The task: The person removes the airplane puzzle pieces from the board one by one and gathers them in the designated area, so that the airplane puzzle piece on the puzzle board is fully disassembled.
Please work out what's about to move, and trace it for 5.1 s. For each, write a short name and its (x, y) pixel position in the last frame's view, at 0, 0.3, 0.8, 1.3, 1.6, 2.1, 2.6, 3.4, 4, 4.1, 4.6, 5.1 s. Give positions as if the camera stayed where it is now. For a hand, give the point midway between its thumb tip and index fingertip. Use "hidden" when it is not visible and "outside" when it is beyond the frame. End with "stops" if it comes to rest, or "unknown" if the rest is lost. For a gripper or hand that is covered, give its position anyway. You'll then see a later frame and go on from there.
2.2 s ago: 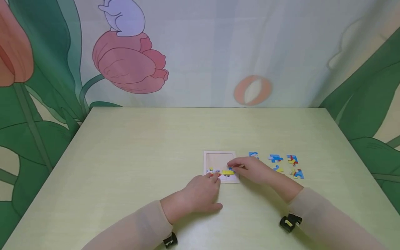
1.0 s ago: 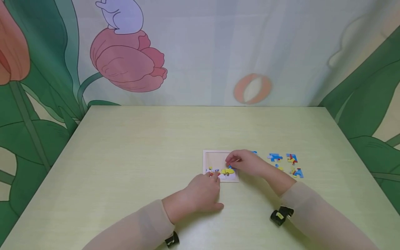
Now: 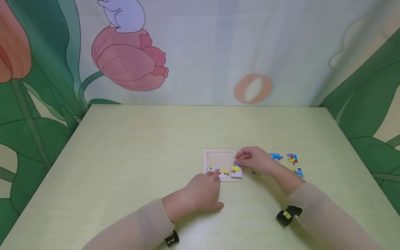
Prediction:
yellow, blue and white corner puzzle piece: (236, 171) (244, 171) (253, 172) (261, 173) (265, 174) (275, 176) (286, 179) (300, 188) stops
right hand: (233, 159) (239, 159) (249, 158) (255, 159) (259, 161) (268, 161) (277, 164) (287, 171) (290, 174) (290, 173) (291, 172) (285, 163)

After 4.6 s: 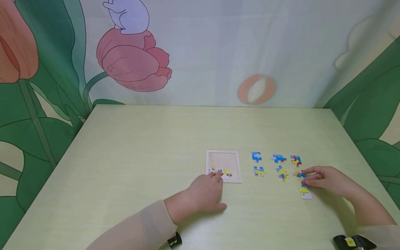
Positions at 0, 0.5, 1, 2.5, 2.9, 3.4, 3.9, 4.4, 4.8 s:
red, yellow and white edge puzzle piece: (224, 174) (224, 174) (224, 174) (224, 174) (223, 175) (223, 175) (228, 175) (239, 176) (247, 176)
right hand: (294, 174) (288, 165) (254, 162) (226, 171) (225, 166) (224, 166) (227, 166) (237, 167) (245, 167)

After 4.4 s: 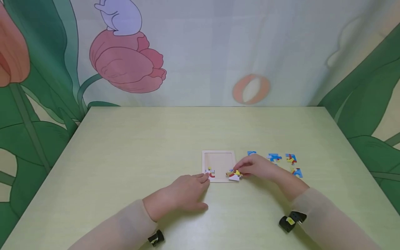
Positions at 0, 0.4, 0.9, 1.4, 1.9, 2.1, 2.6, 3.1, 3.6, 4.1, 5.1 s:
red, yellow and white edge puzzle piece: (234, 176) (243, 176) (252, 176) (262, 176) (269, 179) (273, 180) (280, 186) (285, 190) stops
right hand: (233, 167) (241, 166) (249, 166) (259, 167) (266, 168) (268, 168) (274, 173) (277, 175) (278, 177) (279, 178) (263, 170)

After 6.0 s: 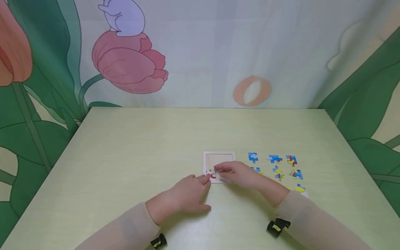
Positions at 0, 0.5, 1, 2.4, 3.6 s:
white corner puzzle piece with red marking: (211, 175) (211, 174) (211, 174) (247, 176) hidden
right hand: (215, 167) (213, 166) (212, 165) (247, 165) unknown

